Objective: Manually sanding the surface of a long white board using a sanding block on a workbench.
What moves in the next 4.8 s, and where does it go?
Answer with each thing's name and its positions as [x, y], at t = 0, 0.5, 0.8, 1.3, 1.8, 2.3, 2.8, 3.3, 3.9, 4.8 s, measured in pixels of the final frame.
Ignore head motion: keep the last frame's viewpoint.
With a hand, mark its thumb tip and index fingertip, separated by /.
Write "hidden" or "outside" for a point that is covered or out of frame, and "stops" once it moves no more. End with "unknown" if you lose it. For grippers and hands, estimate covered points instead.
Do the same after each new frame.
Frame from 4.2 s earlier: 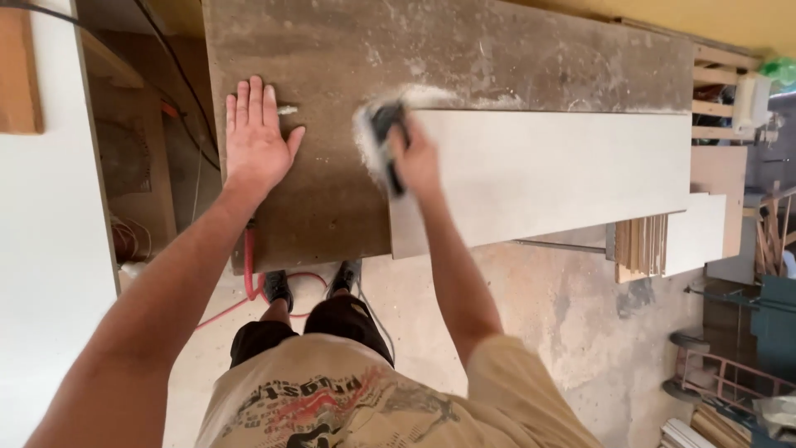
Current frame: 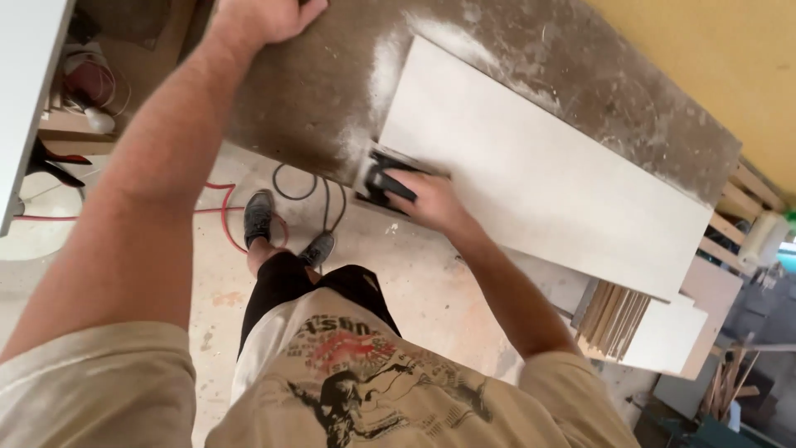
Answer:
black hand sanding block: [400, 184] [429, 194] [401, 176] [400, 115] [413, 63] [417, 89] [430, 124] [406, 122] [438, 179] [522, 234]
right hand: [402, 200]/[395, 181] [422, 200]/[413, 183] [395, 192]/[389, 174] [409, 98]/[417, 92] [421, 53]/[434, 49] [437, 76]/[452, 69] [453, 107]/[465, 106] [420, 105]/[433, 108] [477, 179]/[467, 180] [515, 320]/[508, 315]

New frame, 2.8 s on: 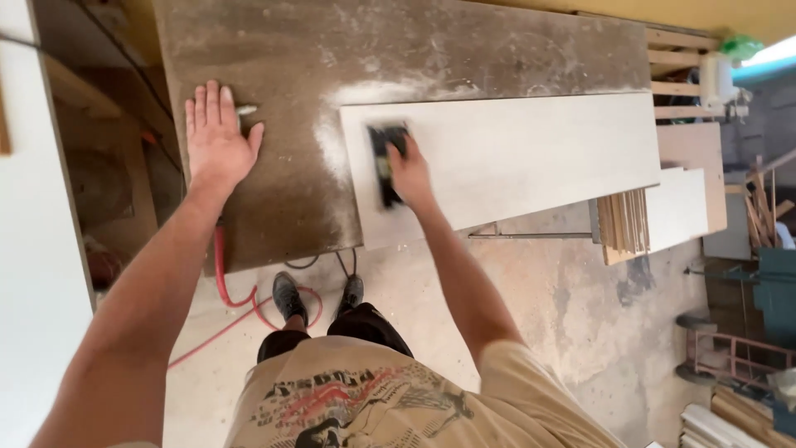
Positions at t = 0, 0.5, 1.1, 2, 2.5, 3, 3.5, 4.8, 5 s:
black hand sanding block: [391, 163] [372, 173] [420, 206] [506, 205] [572, 192] [518, 203] [470, 211] [536, 197] [426, 185]
left hand: [259, 127]/[222, 89] [257, 126]/[222, 87] [422, 207]/[410, 177] [514, 209]/[507, 196] [578, 196]/[574, 185] [529, 208]/[523, 195] [483, 217]/[474, 204] [543, 200]/[542, 185] [443, 186]/[430, 173]
right hand: [400, 142]/[409, 135] [376, 157]/[386, 151] [448, 193]/[441, 193] [540, 272]/[532, 270] [538, 291]/[533, 288] [537, 296]/[532, 292] [544, 302]/[537, 299] [544, 294]/[537, 292] [527, 277]/[521, 275]

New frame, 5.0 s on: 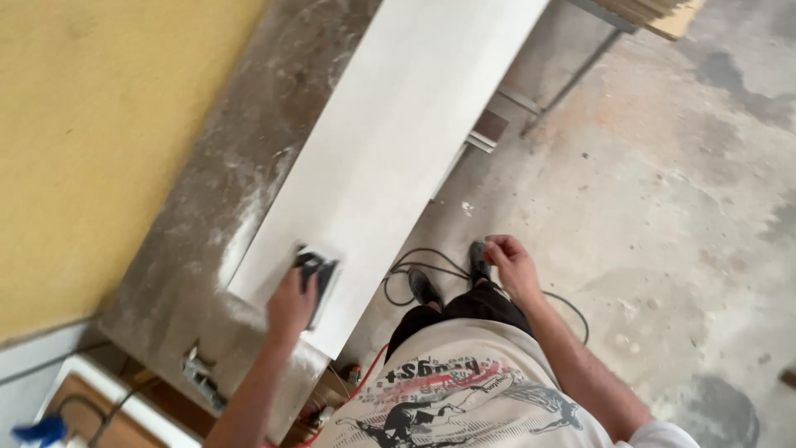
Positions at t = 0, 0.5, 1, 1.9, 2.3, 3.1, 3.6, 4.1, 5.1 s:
black hand sanding block: [310, 283] [406, 147] [322, 118] [520, 13] [428, 176] [458, 108] [407, 155] outside [369, 177]
left hand: [323, 268]/[310, 263] [407, 143]/[401, 131] [327, 102]/[316, 96] [530, 0]/outside [442, 163]/[426, 160] [474, 97]/[457, 99] [426, 145]/[409, 137] outside [379, 161]/[364, 160]
right hand: [488, 242]/[486, 240] [477, 274]/[477, 271] [474, 279]/[473, 278] [588, 192]/[583, 190] [611, 155]/[605, 154] [600, 176]/[593, 175] [580, 163]/[575, 162] [576, 187]/[570, 188] [537, 170]/[535, 169]

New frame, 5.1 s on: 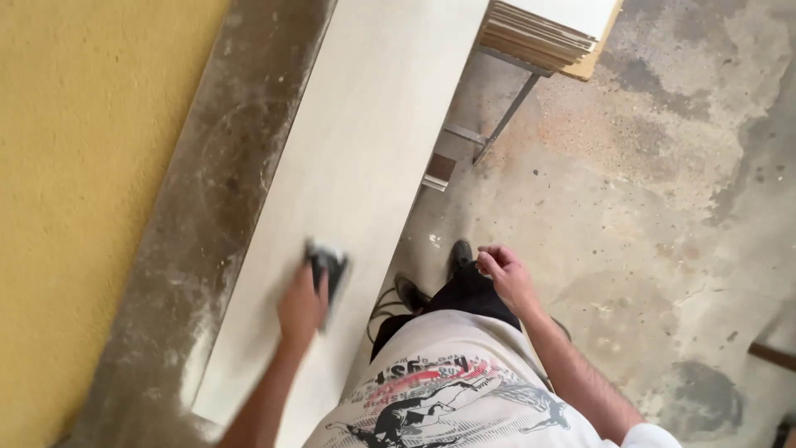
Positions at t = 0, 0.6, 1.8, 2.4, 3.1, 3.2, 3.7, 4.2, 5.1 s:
black hand sanding block: [320, 284] [458, 26] [455, 45] [425, 67] [433, 30] outside [404, 89] [375, 193] [383, 56]
left hand: [327, 267]/[313, 266] [472, 17]/[457, 13] [467, 34]/[452, 38] [437, 52]/[422, 58] [445, 16]/[430, 20] outside [412, 67]/[401, 68] [385, 170]/[369, 174] [387, 37]/[374, 42]
right hand: [482, 253]/[480, 249] [552, 180]/[546, 179] [571, 177]/[565, 176] [562, 177]/[557, 176] [563, 180]/[559, 180] [565, 182]/[560, 181] [559, 169]/[554, 171] [554, 170]/[550, 170] [558, 177]/[553, 177]

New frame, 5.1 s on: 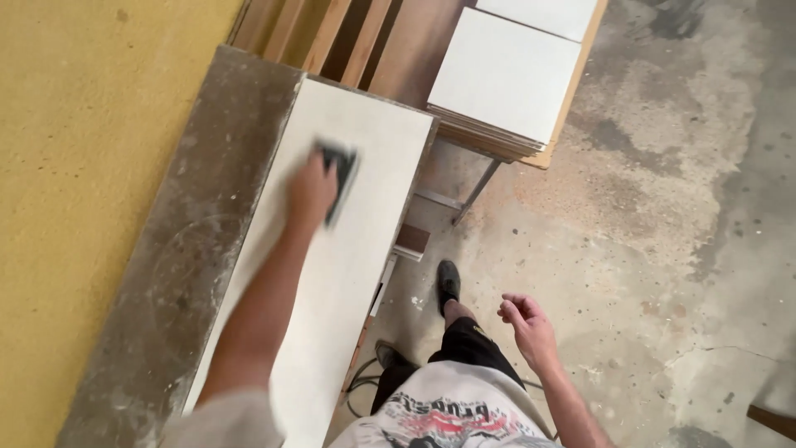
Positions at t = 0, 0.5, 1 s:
black hand sanding block: [327, 180] [267, 327] [333, 155]
left hand: [329, 165]/[318, 168] [272, 298]/[259, 293] [334, 139]/[318, 133]
right hand: [506, 303]/[503, 299] [480, 295]/[477, 292] [527, 270]/[521, 271]

